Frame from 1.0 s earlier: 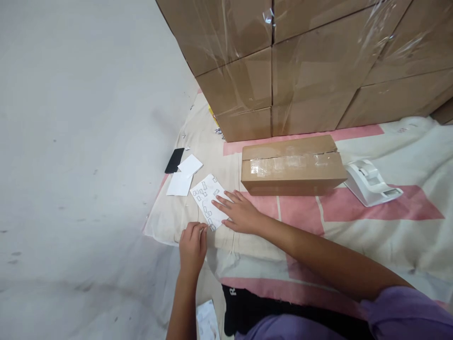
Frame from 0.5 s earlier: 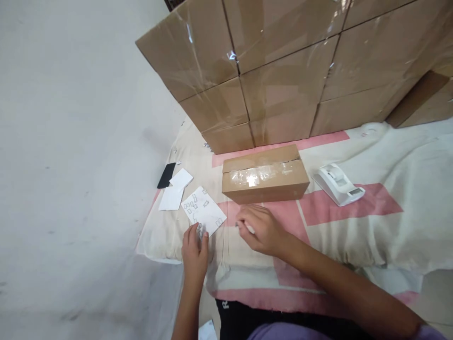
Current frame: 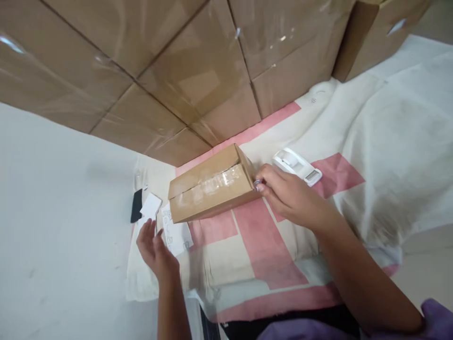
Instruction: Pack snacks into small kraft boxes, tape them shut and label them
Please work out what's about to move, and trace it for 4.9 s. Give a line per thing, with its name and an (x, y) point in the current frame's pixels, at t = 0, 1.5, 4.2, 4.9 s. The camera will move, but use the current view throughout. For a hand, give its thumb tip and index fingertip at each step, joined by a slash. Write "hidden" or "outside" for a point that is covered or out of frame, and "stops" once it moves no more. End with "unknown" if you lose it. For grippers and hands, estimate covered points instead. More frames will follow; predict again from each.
small kraft box: (211, 185) (211, 191) (446, 41) (410, 55)
small label sticker: (258, 183) (249, 205) hidden hidden
left hand: (154, 238)/(143, 223) (181, 187)/(174, 168) (217, 177)/(222, 176) (119, 202)/(138, 199)
right hand: (261, 183)/(262, 188) (251, 203)/(256, 208) (415, 111)/outside (156, 188)/(139, 174)

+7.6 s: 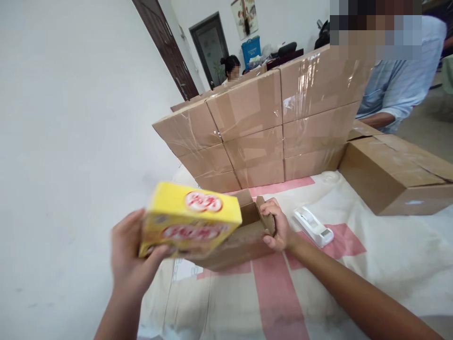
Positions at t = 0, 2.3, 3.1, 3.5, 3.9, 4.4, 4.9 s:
small kraft box: (237, 236) (237, 221) (244, 209) (248, 213) (247, 214) (249, 213) (239, 213)
yellow snack box: (191, 221) (242, 217) (242, 217) hidden hidden hidden hidden
white tape dispenser: (312, 227) (312, 227) (312, 227) (312, 227) (312, 227) (302, 220) (303, 216)
left hand: (177, 229)/(165, 205) (210, 245)/(220, 235) (224, 217)/(213, 187) (223, 217)/(230, 212) (233, 221)/(235, 210) (262, 222)/(258, 204) (338, 248)/(328, 219)
right hand: (263, 239)/(263, 216) (273, 217)/(262, 198) (271, 210)/(275, 180) (272, 207)/(263, 202) (273, 204)/(263, 203) (290, 190)/(281, 190) (320, 203)/(328, 225)

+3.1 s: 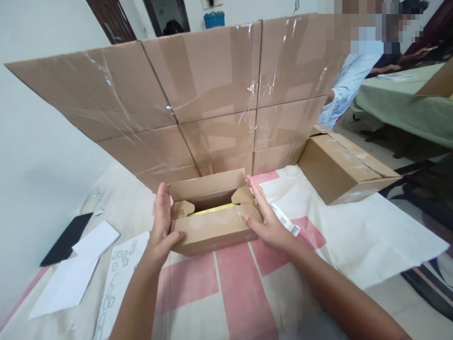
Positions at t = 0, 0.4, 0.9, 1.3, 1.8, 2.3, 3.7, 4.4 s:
white tape dispenser: (286, 220) (286, 220) (286, 220) (276, 220) (274, 213) (283, 220) (286, 222) (286, 225)
left hand: (182, 231)/(164, 189) (180, 232)/(191, 222) (196, 236)/(198, 219) (234, 231)/(228, 208) (311, 249)/(303, 219) (295, 233)/(279, 203) stops
right hand: (244, 215)/(249, 178) (245, 212)/(235, 205) (247, 208)/(235, 206) (268, 190)/(256, 190) (293, 202)/(299, 223) (282, 208)/(288, 225) (290, 233)/(301, 249) (287, 237)/(300, 250)

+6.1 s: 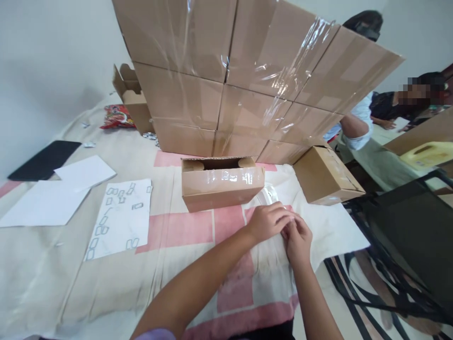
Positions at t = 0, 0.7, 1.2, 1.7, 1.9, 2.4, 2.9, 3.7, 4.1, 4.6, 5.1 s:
small kraft box: (221, 182) (218, 174) (219, 171) (221, 171) (220, 171) (223, 172) stops
white sheet of label stickers: (121, 218) (121, 218) (121, 218) (121, 218) (121, 218) (121, 218) (121, 218) (128, 214) (126, 215) (128, 215) (131, 216)
strip of clear tape: (290, 213) (222, 154) (227, 154) (234, 159) (232, 163) (232, 163) (228, 167) stops
left hand: (293, 217)/(293, 220) (226, 153)/(221, 167) (227, 152)/(222, 167) (235, 162)/(230, 165) (233, 171)/(229, 167) (227, 162)/(218, 158) (87, 199)/(85, 195) (118, 200)/(121, 188) (118, 190)/(131, 181) (136, 187)/(142, 182) (143, 188)/(146, 189)
right hand: (292, 220)/(290, 216) (245, 175)/(238, 167) (248, 177)/(244, 165) (247, 178)/(245, 165) (247, 179)/(245, 166) (246, 180)/(244, 167) (243, 197)/(242, 196) (147, 224)/(141, 206) stops

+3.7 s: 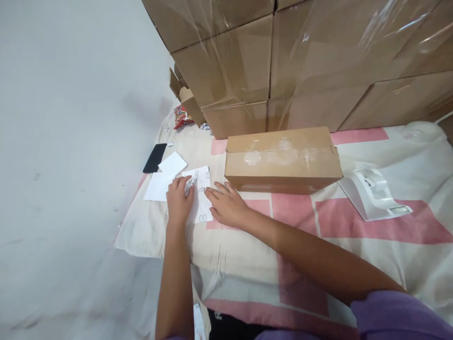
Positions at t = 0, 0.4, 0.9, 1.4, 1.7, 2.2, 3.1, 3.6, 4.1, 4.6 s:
small kraft box: (282, 161) (282, 161) (282, 161) (282, 161) (282, 161) (282, 161) (282, 161) (282, 161) (279, 149) (279, 151)
white sheet of label stickers: (198, 195) (197, 196) (199, 196) (200, 197) (201, 201) (201, 211) (200, 208) (188, 206) stops
small label sticker: hidden hidden hidden hidden hidden hidden (212, 190) (224, 206) (313, 190) (298, 181)
left hand: (190, 185)/(191, 175) (190, 177)/(197, 168) (200, 175)/(203, 169) (205, 175)/(207, 175) (206, 180)/(210, 179) (210, 187)/(213, 189) (208, 186)/(203, 177) (226, 153)/(223, 141) (246, 124)/(242, 117) (246, 124)/(243, 117)
right hand: (211, 206)/(205, 191) (211, 206)/(204, 191) (211, 206)/(204, 192) (211, 205)/(205, 192) (217, 198)/(210, 179) (218, 196)/(217, 173) (213, 193)/(211, 187) (230, 206)/(234, 214) (320, 190)/(322, 196) (304, 182)/(301, 187)

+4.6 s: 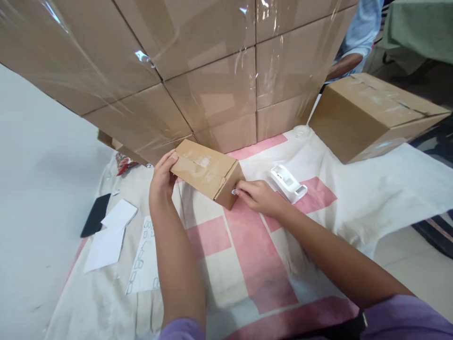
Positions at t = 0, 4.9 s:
small kraft box: (207, 173) (355, 108)
left hand: (178, 157)/(178, 151) (189, 166)/(194, 171)
right hand: (237, 191)/(239, 196) (365, 117)/(369, 97)

